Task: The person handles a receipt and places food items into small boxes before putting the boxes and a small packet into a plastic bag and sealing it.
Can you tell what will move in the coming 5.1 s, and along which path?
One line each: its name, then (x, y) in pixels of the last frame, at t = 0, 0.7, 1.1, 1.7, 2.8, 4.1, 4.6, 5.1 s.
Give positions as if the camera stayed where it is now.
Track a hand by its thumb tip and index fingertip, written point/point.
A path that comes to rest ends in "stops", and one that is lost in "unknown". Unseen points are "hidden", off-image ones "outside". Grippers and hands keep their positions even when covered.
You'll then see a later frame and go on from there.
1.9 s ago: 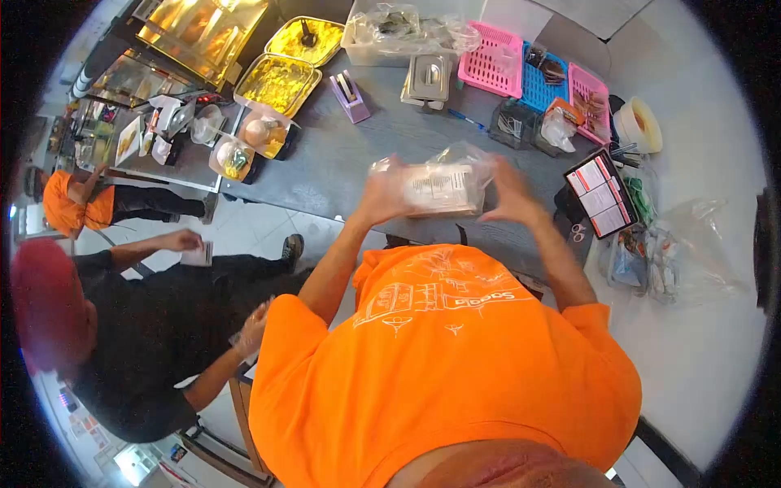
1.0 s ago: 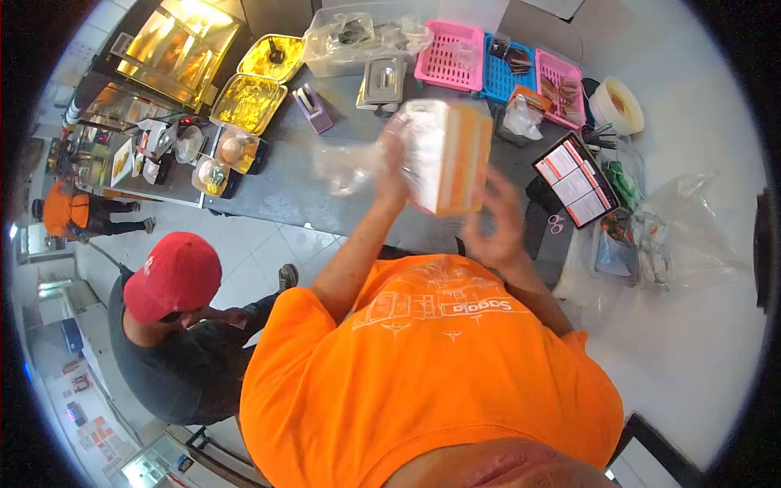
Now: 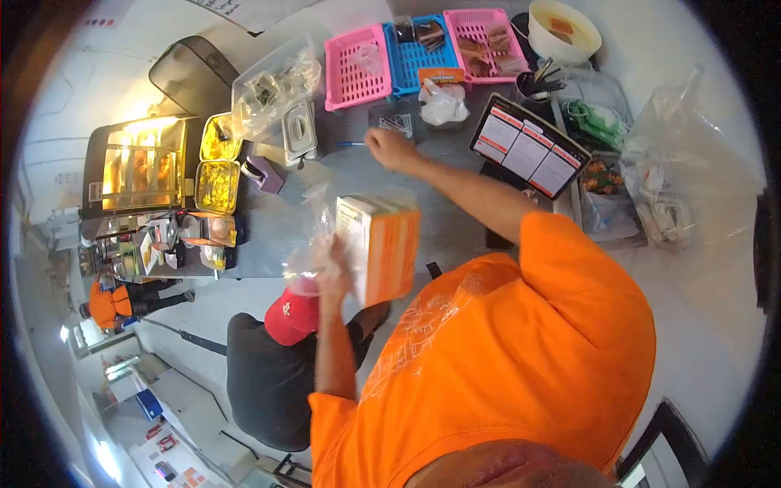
clear plastic bag with orange and white food boxes: (372, 248) (407, 229) (411, 228) (412, 230) (413, 232) (406, 468) outside outside
left hand: (344, 247)/(337, 235) (411, 226)/(406, 229) (414, 241)/(410, 233) (404, 250)/(401, 243) (402, 243)/(406, 241) (406, 477)/(409, 476) outside outside
right hand: (368, 143)/(368, 144) (381, 127)/(381, 123) (372, 114)/(378, 115) (419, 225)/(419, 227) (407, 241)/(411, 240) (315, 398)/(314, 390) (317, 396)/(316, 391) outside

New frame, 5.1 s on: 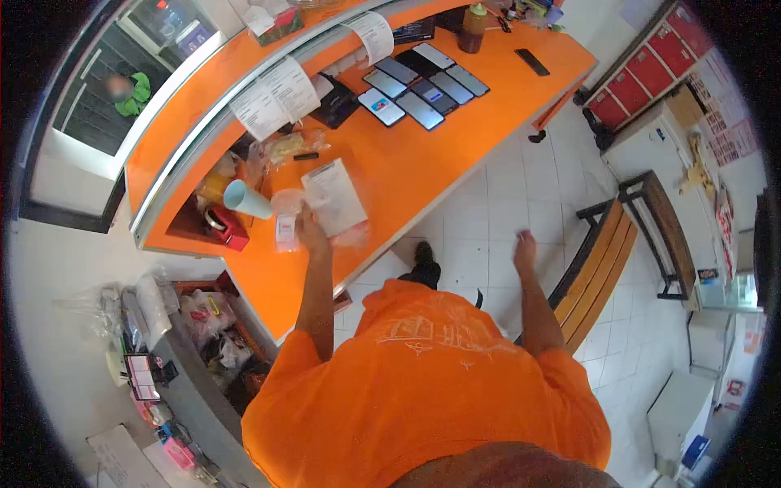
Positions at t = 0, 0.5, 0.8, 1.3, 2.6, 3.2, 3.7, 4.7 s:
clear plastic bag with orange and white food boxes: (333, 201) (351, 184) stops
long printed receipt with QR code: (372, 37) (372, 37) (372, 37) (370, 121) (226, 344) (228, 315) (224, 308) (189, 348)
left hand: (301, 202)/(313, 204) (331, 184)/(337, 185) (343, 181)/(344, 186) (382, 158)/(352, 160) (229, 341)/(218, 336) (228, 312)/(219, 302) (227, 311)/(219, 300) (190, 352)/(182, 343)
right hand: (519, 238)/(518, 235) (439, 110)/(439, 96) (438, 102)/(436, 91) (379, 118)/(375, 127) (239, 250)/(244, 247) (237, 248)/(248, 244) (215, 274)/(214, 278) (247, 253)/(252, 251)

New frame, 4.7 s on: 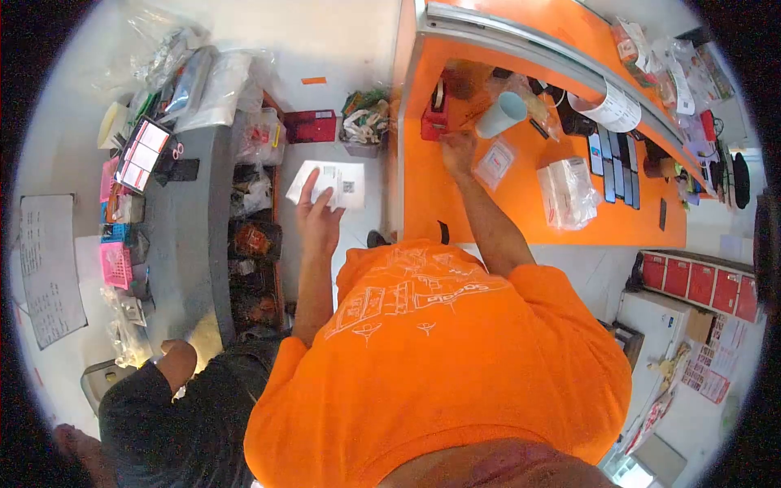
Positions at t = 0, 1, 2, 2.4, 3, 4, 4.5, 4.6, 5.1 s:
clear plastic bag with orange and white food boxes: (567, 193) (567, 193) (597, 196) (629, 191) (596, 29) (627, 40) stops
long printed receipt with QR code: (327, 184) (600, 188) (588, 187) (611, 177) (612, 33) (636, 37) stops
printed receipt with QR code: hidden hidden hidden hidden hidden (587, 127) (609, 154) (625, 166) (683, 180)
left hand: (331, 192)/(317, 169) (591, 155)/(591, 150) (542, 183)/(536, 176) (508, 199)/(504, 191) (453, 195)/(453, 190) (586, 153)/(575, 136) (580, 122)/(571, 100) (576, 120)/(570, 99) (693, 159)/(685, 158)
right hand: (442, 144)/(444, 145) (621, 237)/(617, 237) (603, 217)/(616, 194) (652, 182)/(650, 175) outside (595, 126)/(586, 113) (620, 179)/(617, 171) (634, 184)/(630, 177) (684, 182)/(690, 155)

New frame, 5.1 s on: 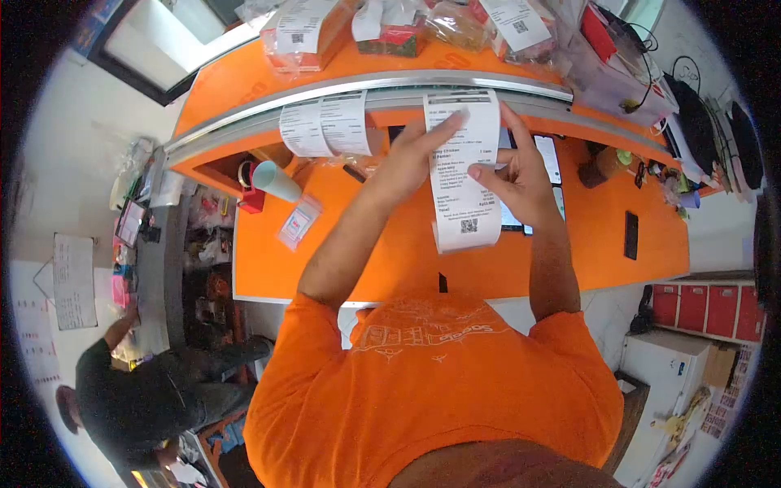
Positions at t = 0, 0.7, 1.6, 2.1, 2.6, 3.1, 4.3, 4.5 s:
printed receipt with QR code: (464, 168) (454, 129) (442, 78) (425, 72) (427, 147) (438, 158) (318, 315) hidden
short printed order ticket: hidden (456, 239) (441, 190) (436, 174) (444, 185) (449, 191) (232, 431) (213, 476)
left hand: (439, 110)/(467, 119) (432, 43)/(465, 46) (451, 139)/(457, 101) (430, 129)/(446, 113) (403, 135)/(411, 100) (418, 131)/(418, 98) (212, 421)/(217, 399) (199, 475)/(194, 453)
right hand: (473, 172)/(493, 107) (457, 221)/(453, 204) (448, 143)/(445, 131) (451, 163)/(453, 148) (442, 163)/(439, 164) (452, 171)/(447, 170) (258, 434)/(237, 428) (244, 477)/(239, 474)

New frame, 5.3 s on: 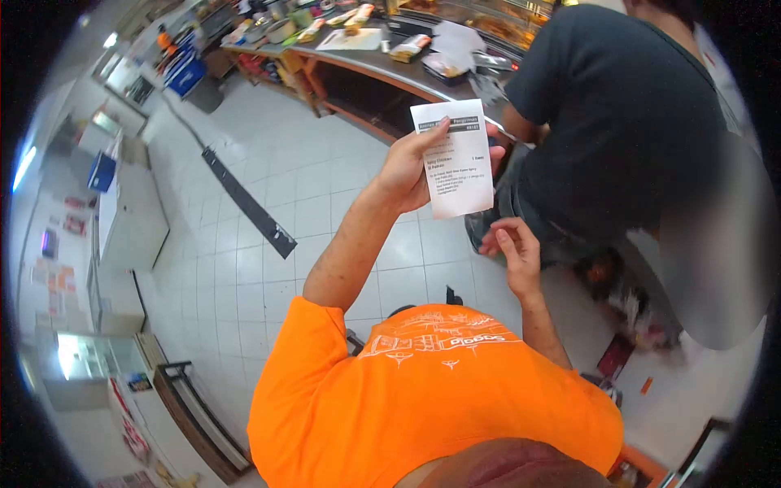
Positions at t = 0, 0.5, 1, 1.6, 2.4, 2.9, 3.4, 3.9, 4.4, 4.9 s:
short printed order ticket: (454, 159) (346, 125) (408, 75) outside outside outside outside outside outside outside
left hand: (445, 116)/(480, 119) (246, 128)/(310, 75) (325, 5)/outside (389, 40)/(397, 45) outside outside outside outside (405, 16)/(410, 19) (401, 37)/(403, 37)
right hand: (499, 235)/(494, 228) (357, 134)/(357, 136) (417, 78)/(420, 74) outside outside outside outside outside outside outside

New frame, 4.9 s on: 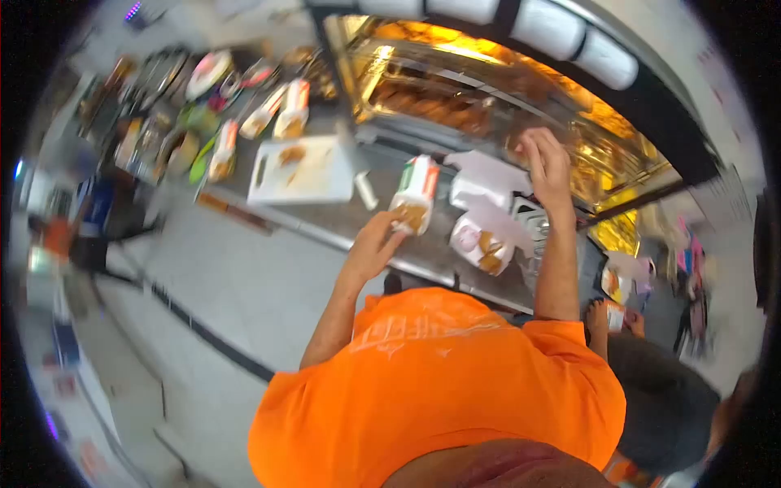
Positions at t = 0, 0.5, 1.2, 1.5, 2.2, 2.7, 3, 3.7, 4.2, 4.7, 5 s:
small white, green and red box of fried chicken: (414, 195) (414, 195) (414, 195) (414, 195) (414, 195) (414, 195) (414, 195) (417, 225) (420, 229) (414, 239) (417, 236)
left hand: (403, 233)/(402, 218) (436, 291)/(429, 277) (409, 184)/(403, 166) (354, 53)/(349, 47) (377, 322)/(392, 289) (385, 320)/(391, 295) (376, 315)/(382, 293) (451, 226)/(429, 197) (412, 205)/(405, 185) (396, 253)/(410, 244) (402, 231)/(395, 211)
right hand: (526, 142)/(525, 144) (469, 281)/(466, 274) (459, 283)/(462, 275) (471, 291)/(476, 284) (463, 293)/(466, 285) (453, 282)/(456, 276) (433, 232)/(434, 234) (428, 240)/(433, 235) (427, 208)/(438, 195) (442, 251)/(430, 240) (435, 235)/(440, 220)

